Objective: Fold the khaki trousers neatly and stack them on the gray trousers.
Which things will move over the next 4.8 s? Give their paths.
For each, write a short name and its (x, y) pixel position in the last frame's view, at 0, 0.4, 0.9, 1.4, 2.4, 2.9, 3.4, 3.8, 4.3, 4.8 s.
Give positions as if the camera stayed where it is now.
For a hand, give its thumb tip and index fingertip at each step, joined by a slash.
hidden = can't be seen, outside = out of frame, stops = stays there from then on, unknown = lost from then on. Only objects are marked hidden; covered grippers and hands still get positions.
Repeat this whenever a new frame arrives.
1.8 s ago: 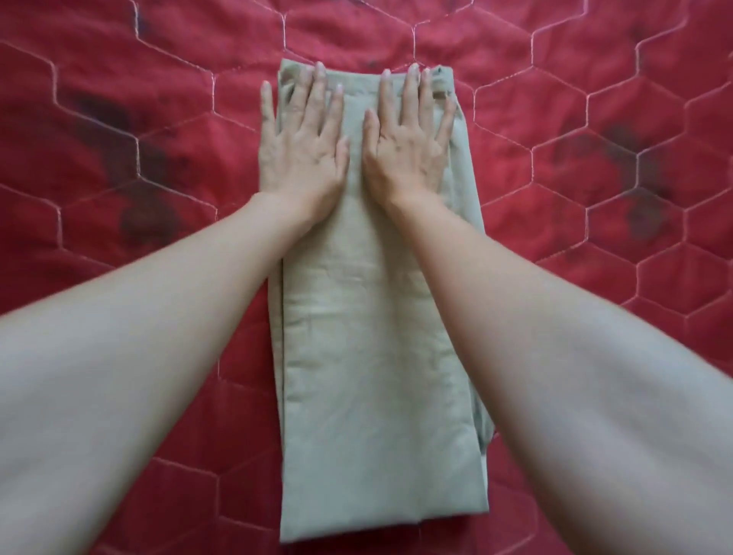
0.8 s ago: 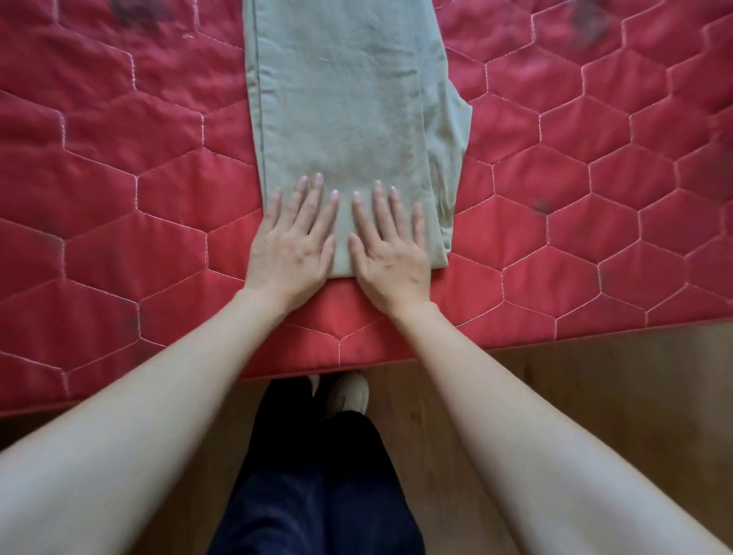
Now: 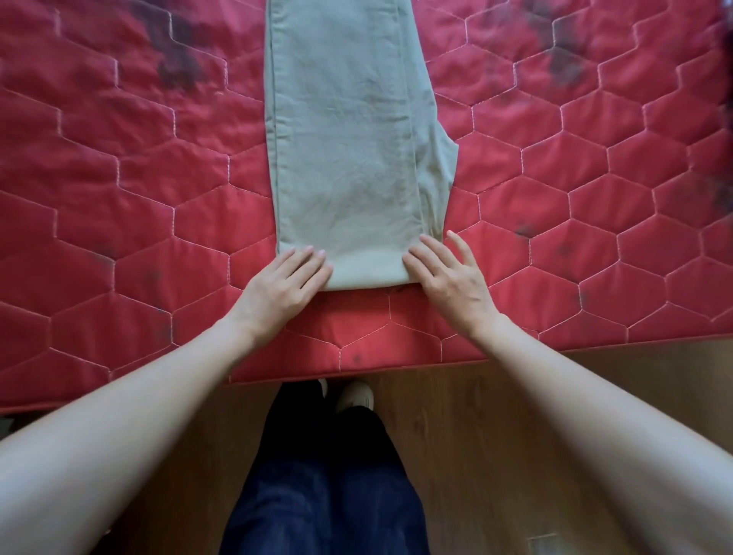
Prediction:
khaki trousers: (349, 126) (352, 84) outside (350, 22) (345, 12) (335, 19) (338, 25) (338, 25) (336, 29) (337, 69)
left hand: (304, 271)/(322, 265) (268, 196)/(272, 185) outside outside (304, 17)/outside (295, 16)/outside (317, 7)/outside (326, 107)/(309, 80) (308, 70)/(271, 38) (292, 83)/(265, 30)
right hand: (429, 260)/(414, 255) (453, 194)/(458, 188) outside outside outside outside outside outside (393, 49)/(413, 16) (384, 80)/(406, 35)

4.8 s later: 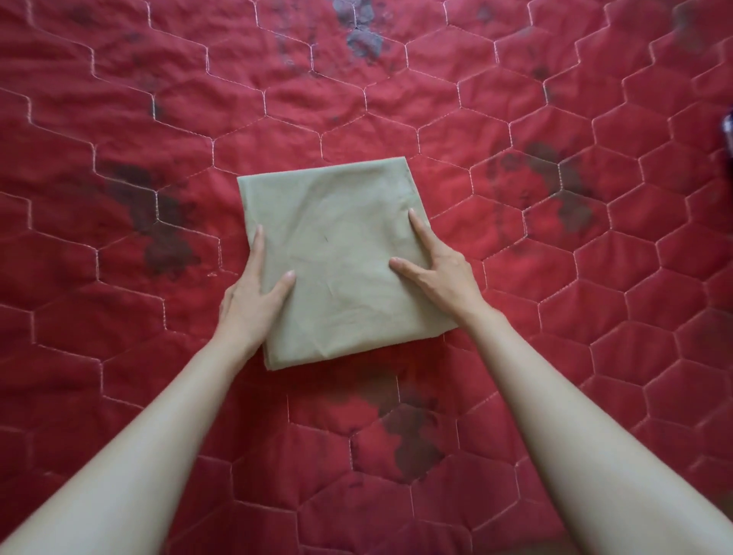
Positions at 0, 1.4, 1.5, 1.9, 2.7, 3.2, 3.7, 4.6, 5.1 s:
khaki trousers: (344, 263) outside outside outside outside stops
left hand: (294, 270)/(262, 220) outside outside outside outside outside outside outside outside
right hand: (392, 257)/(412, 207) outside outside outside outside outside outside outside outside

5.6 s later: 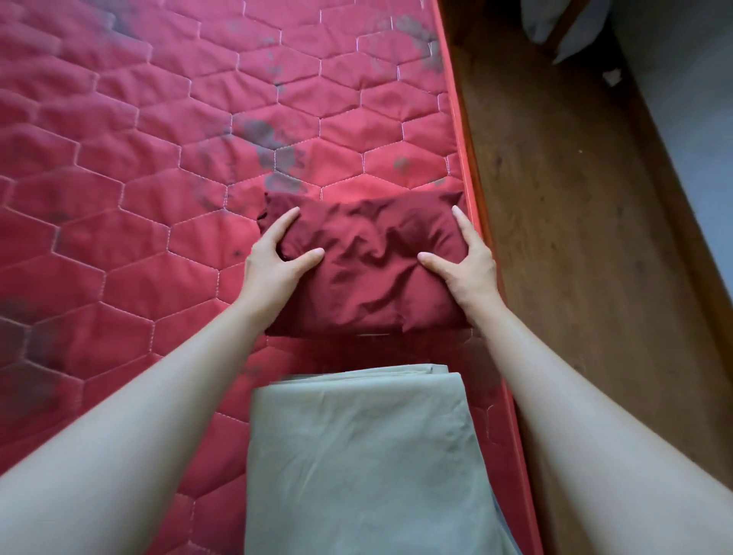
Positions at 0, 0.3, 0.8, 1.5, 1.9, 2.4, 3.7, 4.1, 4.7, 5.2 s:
khaki trousers: (369, 469) (369, 469) (369, 469) (369, 469) (369, 469) (369, 469) outside outside outside hidden
folded maroon garment: (366, 263) (377, 216) (377, 528) (374, 526) (372, 520) (372, 520) (368, 504) outside outside hidden
left hand: (326, 256)/(302, 209) (309, 205)/(270, 125) (304, 547)/(262, 451) (306, 542)/(261, 456) (367, 506)/(374, 444) (296, 500)/(279, 439) (299, 521)/(260, 434) outside/(232, 533) outside unknown
right hand: (417, 258)/(452, 208) (459, 205)/(512, 119) (473, 520)/(517, 418) (459, 513)/(502, 437) (367, 510)/(375, 455) (430, 469)/(459, 415) (434, 502)/(467, 413) outside/(467, 515) outside unknown

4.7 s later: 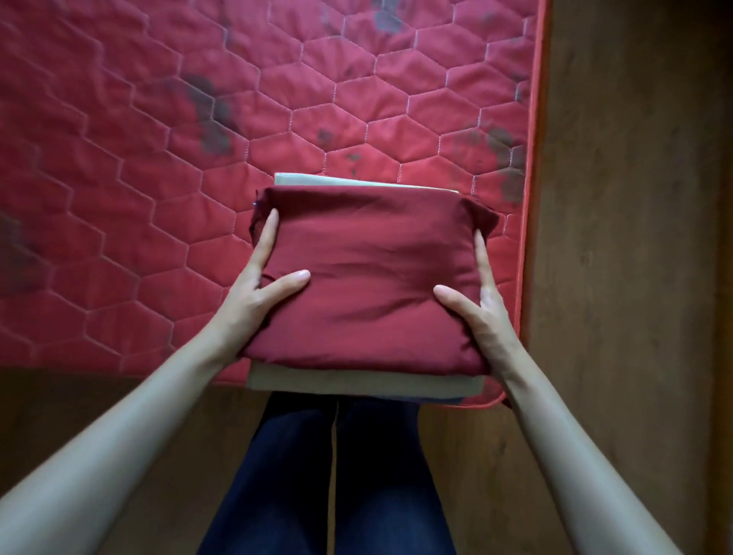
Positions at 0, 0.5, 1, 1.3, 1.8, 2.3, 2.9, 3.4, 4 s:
khaki trousers: (361, 382) (249, 532) hidden hidden hidden hidden hidden hidden hidden
folded maroon garment: (370, 279) (187, 374) hidden hidden hidden hidden hidden hidden hidden
folded gray and blue trousers pile: (424, 399) (365, 457) hidden hidden hidden hidden hidden hidden outside
left hand: (307, 271)/(276, 203) (63, 437)/outside unknown
right hand: (435, 287)/(475, 222) (282, 333)/(293, 218) unknown

